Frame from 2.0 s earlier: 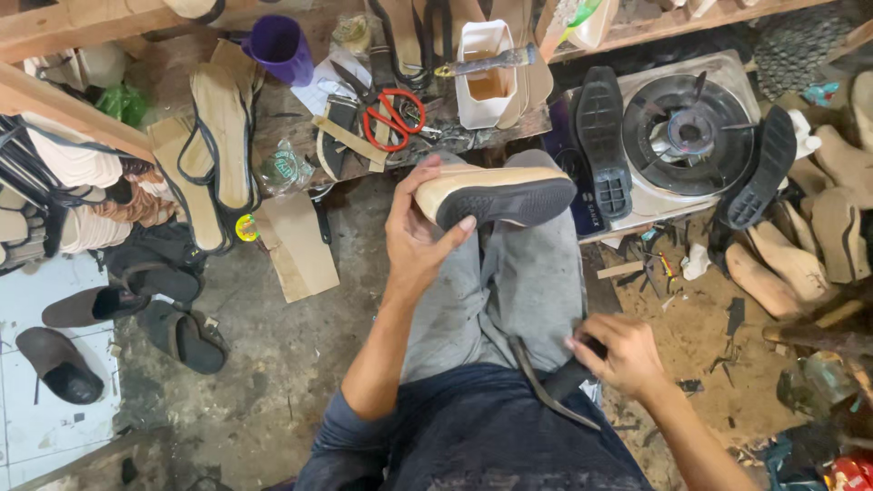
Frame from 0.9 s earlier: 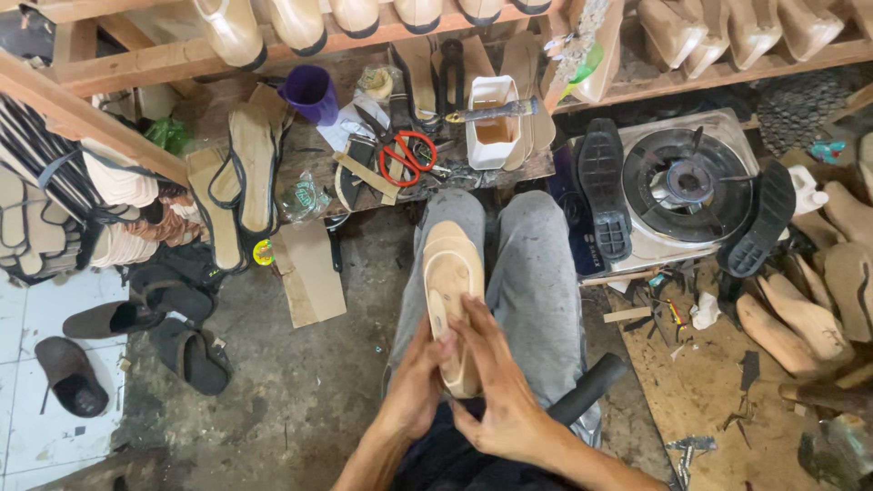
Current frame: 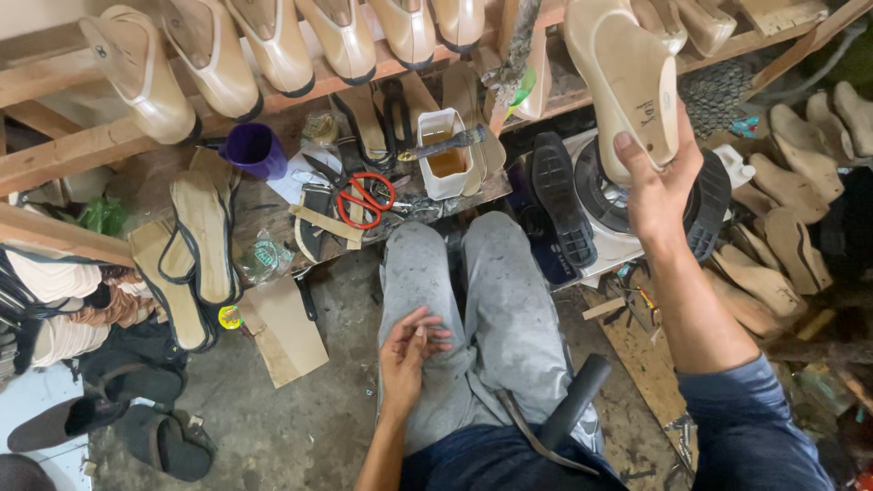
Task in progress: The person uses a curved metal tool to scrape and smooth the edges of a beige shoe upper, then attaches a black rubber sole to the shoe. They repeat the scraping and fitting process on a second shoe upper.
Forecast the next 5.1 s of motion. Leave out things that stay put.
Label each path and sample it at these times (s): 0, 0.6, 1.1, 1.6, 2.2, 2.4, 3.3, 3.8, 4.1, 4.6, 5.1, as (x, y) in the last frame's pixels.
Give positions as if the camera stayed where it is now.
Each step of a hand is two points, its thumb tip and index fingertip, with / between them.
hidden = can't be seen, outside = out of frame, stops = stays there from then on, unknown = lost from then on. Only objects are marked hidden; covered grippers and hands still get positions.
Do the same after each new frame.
beige shoe with black sole: (625, 75) (481, 277) (465, 303) (475, 286) (479, 285) (475, 286) (490, 319) (593, 181) (578, 102) (535, 85) (529, 104)
beige shoe upper on last, without sole: (536, 82) (536, 82) (536, 82) (531, 93) (562, 78) (585, 124) (417, 333) (440, 335) (445, 334) (442, 323) (444, 324)
left hand: (419, 332)/(425, 310) (434, 316)/(431, 288) (461, 296)/(460, 265) (465, 322)/(450, 279) (468, 316)/(454, 275) (463, 314)/(445, 273) (388, 299)/(437, 287) (406, 315)/(451, 289) (415, 318)/(462, 296) (416, 318)/(458, 292) (419, 313)/(453, 284)
right hand: (623, 140)/(657, 89) (524, 338)/(526, 285) (559, 114)/(562, 99) (522, 78)/(539, 63) (579, 76)/(562, 83) (607, 155)/(585, 150) (470, 363)/(467, 332) (587, 217)/(579, 205) (575, 114)/(572, 108) (525, 57)/(519, 47) (549, 50)/(540, 47)

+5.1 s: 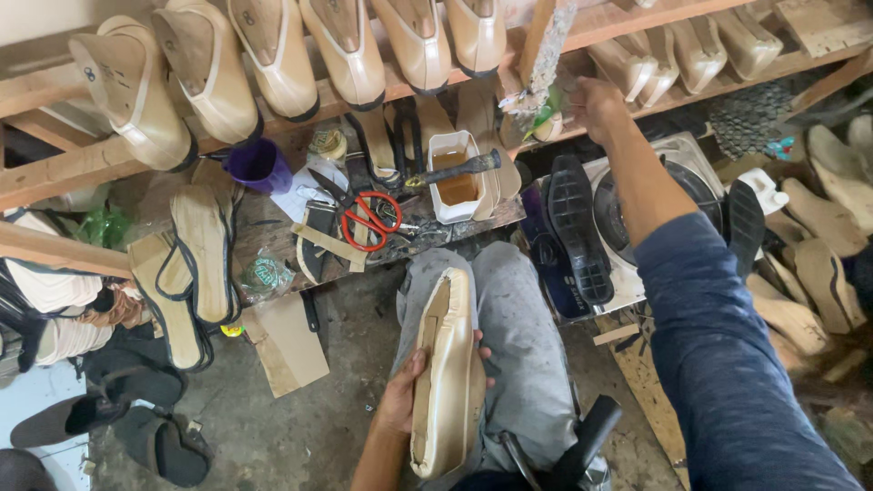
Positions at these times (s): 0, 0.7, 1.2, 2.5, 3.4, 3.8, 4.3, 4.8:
beige shoe upper on last, without sole: (446, 374) (516, 321) (523, 324) (557, 332) (572, 350) (572, 351) (555, 340) (523, 346)
left hand: (421, 354)/(459, 319) (520, 336)/(496, 271) (536, 330)/(522, 281) (582, 332)/(564, 300) (589, 348)/(572, 326) (589, 354)/(570, 332) (575, 334)/(551, 314) (537, 335)/(508, 276)
right hand: (574, 67)/(565, 63) (517, 402)/(524, 323) (546, 370)/(566, 285) (585, 344)/(595, 336) (596, 365)/(606, 360) (585, 361)/(598, 358) (579, 355)/(590, 352) (576, 341)/(586, 331)

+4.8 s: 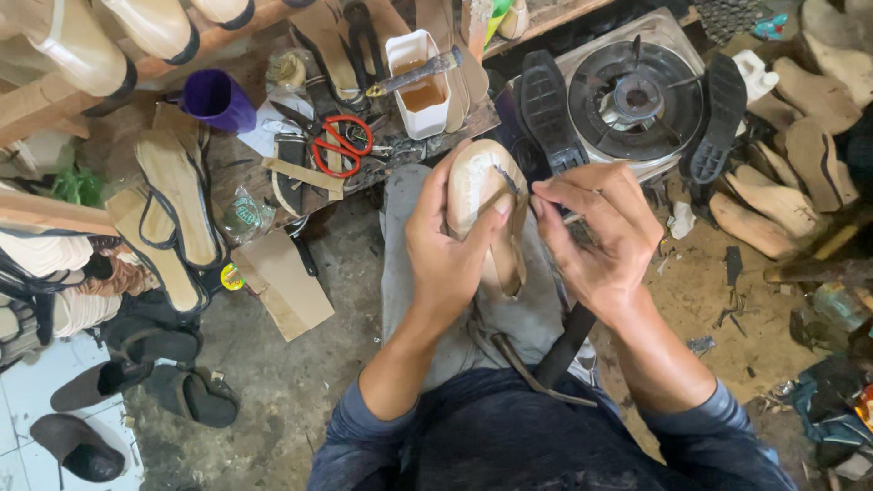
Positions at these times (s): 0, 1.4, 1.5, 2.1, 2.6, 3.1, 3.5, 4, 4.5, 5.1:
beige shoe upper on last, without sole: (487, 211) (496, 236) (499, 238) (501, 242) (487, 216) (461, 209) (475, 213) (391, 174) (376, 169) (407, 261)
left hand: (503, 205)/(468, 150) (522, 238)/(497, 174) (520, 240)/(499, 174) (520, 237)/(492, 177) (509, 229)/(483, 177) (479, 214)/(461, 185) (491, 224)/(486, 195) (411, 178)/(361, 132) (378, 162)/(331, 115) (442, 290)/(418, 266)
right hand: (539, 201)/(544, 184) (529, 202)/(530, 182) (530, 199)/(533, 180) (549, 193)/(541, 160) (542, 192)/(541, 178) (491, 220)/(495, 204) (525, 224)/(515, 224) (497, 285)/(491, 277) (472, 398)/(476, 384) (368, 152)/(363, 145)

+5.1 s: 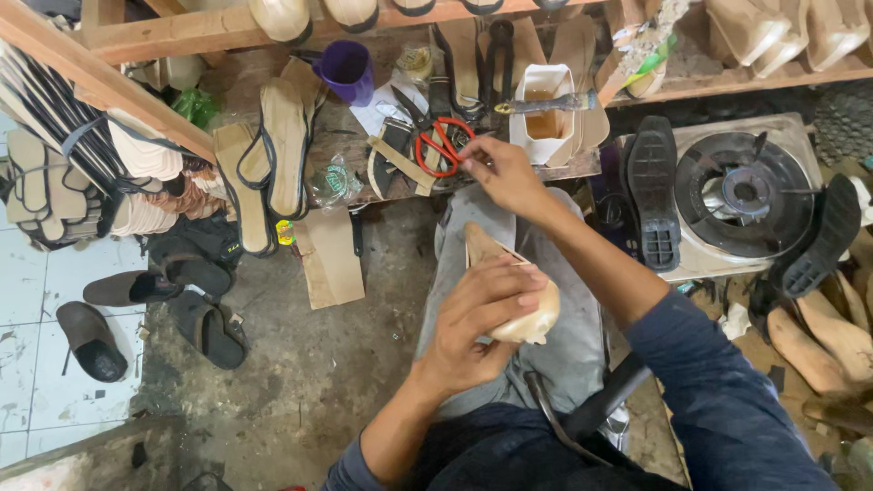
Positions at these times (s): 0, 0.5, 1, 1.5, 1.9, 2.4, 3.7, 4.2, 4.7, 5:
beige shoe upper on last, without sole: (511, 289) (488, 281) (489, 276) (492, 237) (547, 209) (577, 231) (563, 222) (532, 197) (521, 182) (559, 187)
black metal pincers: (499, 60) (499, 60) (500, 46) (547, 147) (622, 284) (663, 312) (629, 282) (629, 327) (612, 331) (652, 295)
left hand: (531, 327)/(530, 300) (518, 313)/(499, 286) (518, 310)/(499, 280) (510, 245)/(495, 191) (562, 218)/(556, 167) (577, 243)/(604, 197) (573, 237)/(590, 188) (551, 195)/(545, 138) (533, 170)/(524, 105) (576, 190)/(572, 126)
right hand: (470, 166)/(467, 158) (447, 75)/(452, 47) (487, 54)/(495, 33) (545, 118)/(526, 132) (612, 293)/(592, 281) (639, 290)/(600, 286) (609, 292)/(603, 275) (623, 305)/(604, 322) (619, 293)/(601, 309) (621, 286)/(606, 282)

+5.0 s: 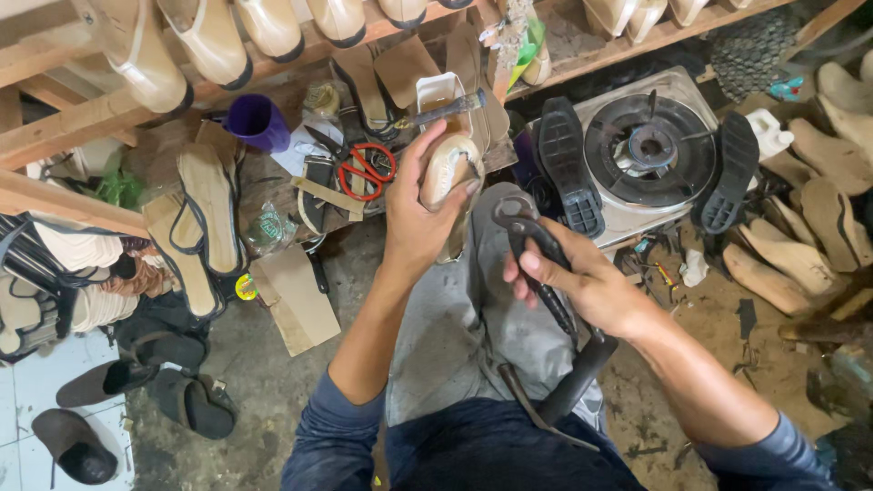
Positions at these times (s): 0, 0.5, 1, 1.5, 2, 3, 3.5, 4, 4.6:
beige shoe upper on last, without sole: (452, 184) (476, 205) (484, 208) (472, 185) (497, 211) (487, 243) (486, 242) (483, 234) (482, 229)
black metal pincers: (543, 262) (529, 250) (535, 222) (513, 207) (559, 265) (590, 333) (564, 312) (566, 284) (554, 257)
left hand: (468, 183)/(444, 128) (481, 219)/(476, 164) (500, 218)/(496, 165) (489, 192)/(480, 142) (502, 220)/(509, 176) (518, 263)/(527, 238) (516, 262)/(528, 238) (511, 257)/(524, 223) (514, 248)/(522, 208)
right hand: (525, 260)/(517, 260) (519, 261)/(507, 256) (531, 252)/(554, 244) (507, 231)/(529, 217) (548, 281)/(535, 282) (601, 282)/(579, 315) (554, 337)/(545, 309) (556, 319)/(548, 296) (557, 296)/(580, 275)

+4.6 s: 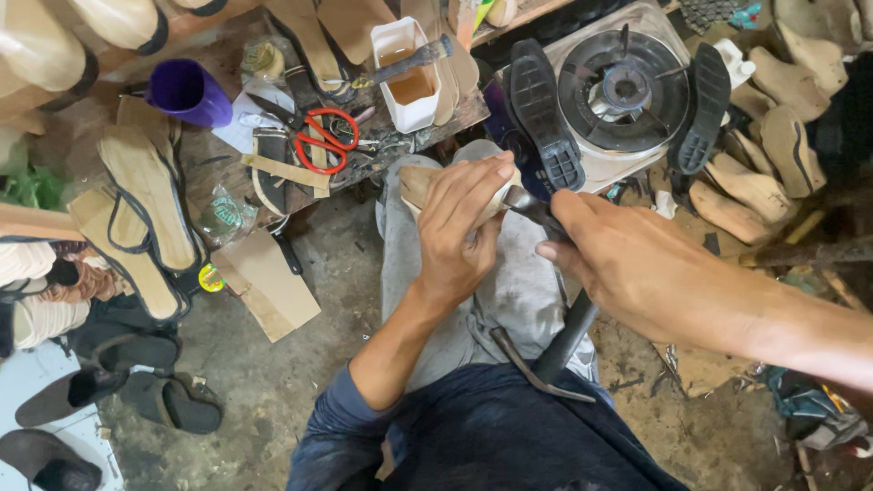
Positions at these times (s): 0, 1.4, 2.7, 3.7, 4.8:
beige shoe upper on last, without sole: (464, 192) (449, 192) (447, 169) (446, 180) (463, 179)
black metal pincers: (543, 215) (509, 220) (503, 167) (487, 189) (522, 193)
left hand: (498, 209)/(507, 165) (480, 202)/(447, 145) (465, 168)/(475, 125) (463, 191)/(465, 139) (473, 192)/(489, 139)
right hand: (549, 256)/(571, 232) (504, 240)/(531, 231) (529, 204)/(539, 185) (505, 206)/(522, 191) (556, 220)/(558, 198)

